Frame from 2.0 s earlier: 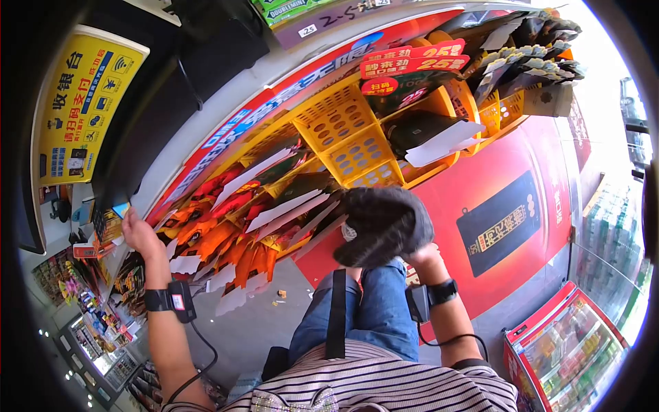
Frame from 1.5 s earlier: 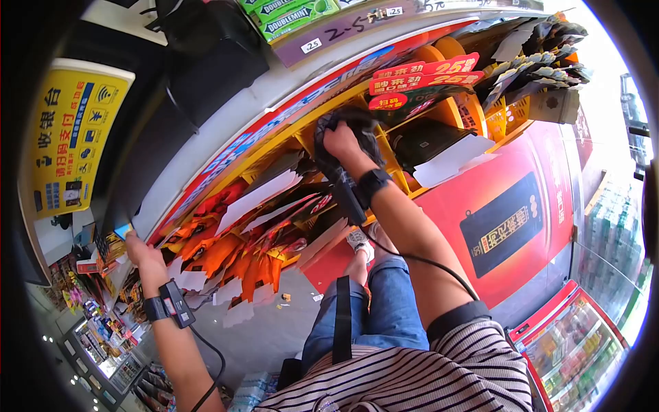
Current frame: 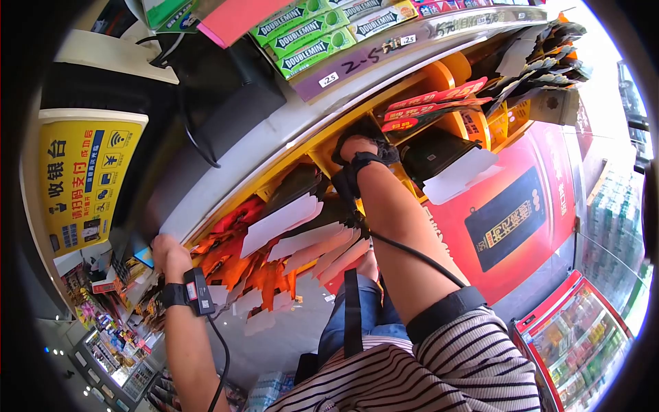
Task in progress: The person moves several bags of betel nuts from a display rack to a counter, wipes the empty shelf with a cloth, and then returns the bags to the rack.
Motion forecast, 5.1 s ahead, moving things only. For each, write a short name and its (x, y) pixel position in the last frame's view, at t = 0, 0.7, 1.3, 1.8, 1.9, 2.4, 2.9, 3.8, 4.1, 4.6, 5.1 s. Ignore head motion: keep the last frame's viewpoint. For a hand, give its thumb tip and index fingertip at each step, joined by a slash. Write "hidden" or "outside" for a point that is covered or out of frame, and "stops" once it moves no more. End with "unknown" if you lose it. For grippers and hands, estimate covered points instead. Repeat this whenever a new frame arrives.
dark gray checked cloth: (362, 139) (341, 151) (425, 255) (408, 239) (394, 213) (389, 182) (373, 180) (375, 179) (375, 177) (376, 176) (352, 189)
left hand: (165, 242)/(167, 248) (171, 236)/(167, 236) (171, 244)/(167, 242) (168, 243)/(168, 241) (171, 246)/(167, 243) (171, 249)/(168, 247) (167, 240)/(166, 239) (158, 237)/(167, 233) (157, 240)/(165, 244) stops
right hand: (346, 145)/(350, 142) (329, 158)/(333, 157) (435, 264)/(423, 259) (420, 233)/(417, 230) (407, 205)/(407, 202) (361, 164)/(368, 156) (367, 166)/(378, 165) (342, 186)/(347, 175) (365, 177)/(381, 162) (370, 169)/(375, 165) (358, 175)/(354, 173)

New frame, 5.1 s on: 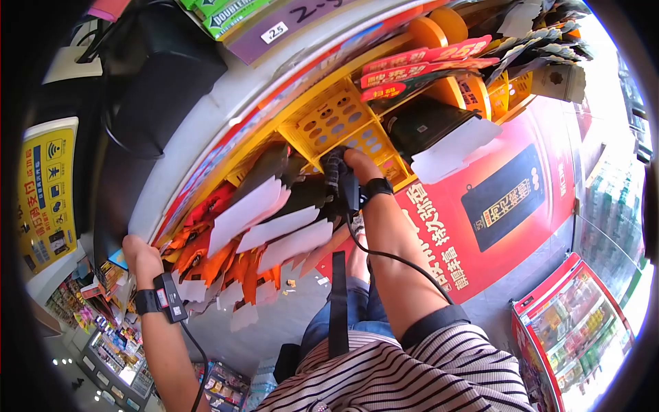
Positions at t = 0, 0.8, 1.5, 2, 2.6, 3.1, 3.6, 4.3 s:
dark gray checked cloth: (336, 167) (341, 159) (373, 159) (370, 159) (357, 163) (356, 163) (366, 164) (363, 199)
right hand: (342, 152)/(337, 150) (349, 148)/(351, 141) (343, 159)/(338, 148) (339, 172)/(332, 164) (354, 165)/(356, 160) (341, 168)/(343, 164) (349, 174)/(352, 166) (342, 180)/(345, 181)

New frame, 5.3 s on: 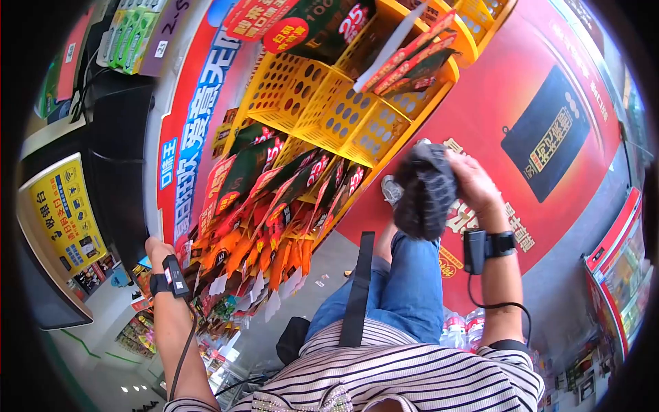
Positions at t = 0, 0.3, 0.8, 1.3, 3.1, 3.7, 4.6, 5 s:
dark gray checked cloth: (424, 192) (334, 125) (338, 118) (339, 117) (319, 125) (477, 181) (286, 116) (299, 96)
right hand: (450, 151)/(432, 158) (337, 98)/(344, 98) (341, 123)/(339, 115) (337, 117)/(346, 102) (323, 113)/(314, 111) (484, 177)/(475, 163) (281, 106)/(294, 86) (289, 91)/(293, 83)

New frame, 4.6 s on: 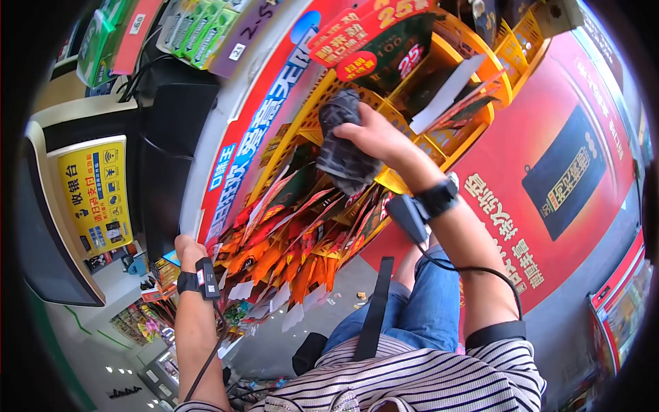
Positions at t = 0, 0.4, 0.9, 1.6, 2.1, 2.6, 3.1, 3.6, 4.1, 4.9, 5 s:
dark gray checked cloth: (345, 142) (349, 121) (346, 122) (350, 110) (342, 115) (337, 125) (368, 114) (363, 111) (372, 107) (492, 228) (483, 224)
right hand: (343, 132)/(353, 114) (341, 115)/(344, 107) (330, 139)/(330, 134) (340, 114)/(346, 110) (334, 119)/(339, 115) (333, 127)/(337, 120) (340, 128)/(339, 123) (320, 129)/(314, 121) (336, 135)/(335, 131) (492, 219)/(486, 211) (480, 218)/(472, 214)

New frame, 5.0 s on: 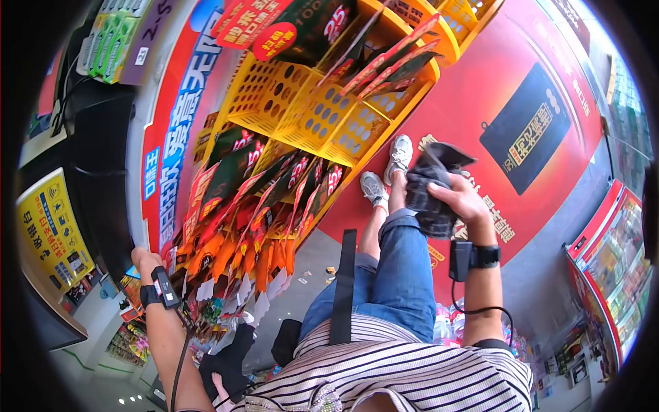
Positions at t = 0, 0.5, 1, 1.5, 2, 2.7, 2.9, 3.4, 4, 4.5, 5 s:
dark gray checked cloth: (435, 188) (354, 154) (358, 158) (348, 162) (359, 150) (355, 162) (353, 161) (356, 155) (357, 150) (357, 153) (363, 141)
right hand: (429, 183)/(421, 179) (337, 138)/(347, 138) (339, 142)/(348, 137) (359, 137)/(353, 134) (348, 131)/(359, 123) (346, 133)/(355, 132) (360, 125)/(366, 123) (363, 121)/(367, 117) (327, 255)/(316, 251) (346, 148)/(353, 136) (352, 136)/(358, 112)

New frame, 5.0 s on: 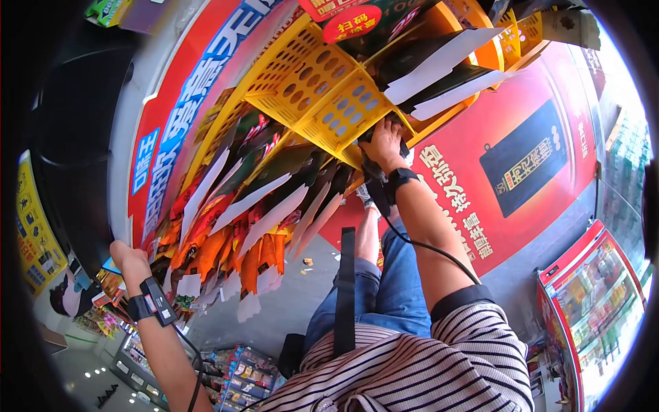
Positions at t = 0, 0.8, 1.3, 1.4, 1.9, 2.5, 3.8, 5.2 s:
dark gray checked cloth: (381, 147) (391, 145) (376, 162) (376, 162) (385, 138) (381, 140) (385, 137) (363, 154)
right hand: (370, 140)/(382, 116) (372, 141)/(378, 121) (351, 146)/(361, 135) (349, 150)/(359, 141) (368, 137)/(381, 129) (372, 142)/(384, 118) (374, 128)/(399, 129) (356, 142)/(351, 136)

